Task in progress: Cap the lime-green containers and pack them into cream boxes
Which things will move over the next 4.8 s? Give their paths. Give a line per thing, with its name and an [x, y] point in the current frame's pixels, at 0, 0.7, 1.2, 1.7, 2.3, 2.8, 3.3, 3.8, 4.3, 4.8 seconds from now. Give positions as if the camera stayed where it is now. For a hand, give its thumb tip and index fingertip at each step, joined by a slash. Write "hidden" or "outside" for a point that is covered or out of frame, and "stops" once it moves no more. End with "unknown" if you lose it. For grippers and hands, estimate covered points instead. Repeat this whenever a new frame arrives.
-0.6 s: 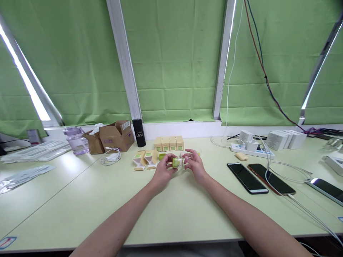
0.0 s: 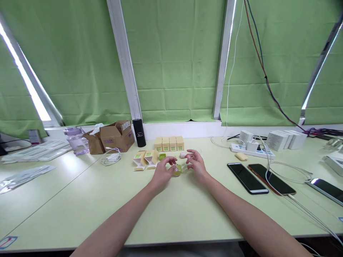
lime-green cap: [177, 170] [176, 168] [180, 163] [179, 166] stops
small clear and lime-green container: [181, 169] [174, 172] [176, 170] [177, 171] stops
open cream box with green label: [152, 159] [152, 159] [152, 159] [152, 159] [152, 159] [153, 155] [151, 155] [158, 147] [178, 151] [182, 150]
left hand: [175, 166]/[176, 162] [172, 166]/[174, 163] [174, 165]/[176, 163] [175, 166]/[176, 163] [175, 166]/[176, 165] [157, 160]/[156, 160] [153, 165]/[154, 169] [158, 155]/[163, 155] [174, 165]/[181, 165] [175, 167]/[178, 164]
right hand: [187, 156]/[188, 152] [174, 175]/[177, 167] [181, 169]/[179, 160] [180, 171]/[179, 166] [180, 167]/[178, 168] [183, 163]/[181, 160] [183, 162]/[180, 159] [182, 160]/[181, 156] [182, 154]/[183, 151] [183, 156]/[185, 149]

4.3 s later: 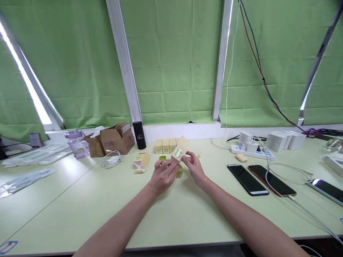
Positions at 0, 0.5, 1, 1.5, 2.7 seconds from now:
open cream box with green label: [178, 153] [182, 152] [180, 157] [177, 165] [168, 153]
left hand: [174, 167]/[182, 167] [175, 169]/[179, 166] [170, 163]/[171, 156] [167, 165]/[172, 157] [166, 157]/[161, 149]
right hand: [182, 156]/[184, 153] [183, 158]/[185, 151] [181, 165]/[184, 154] [186, 167]/[180, 159] [186, 163]/[184, 152]

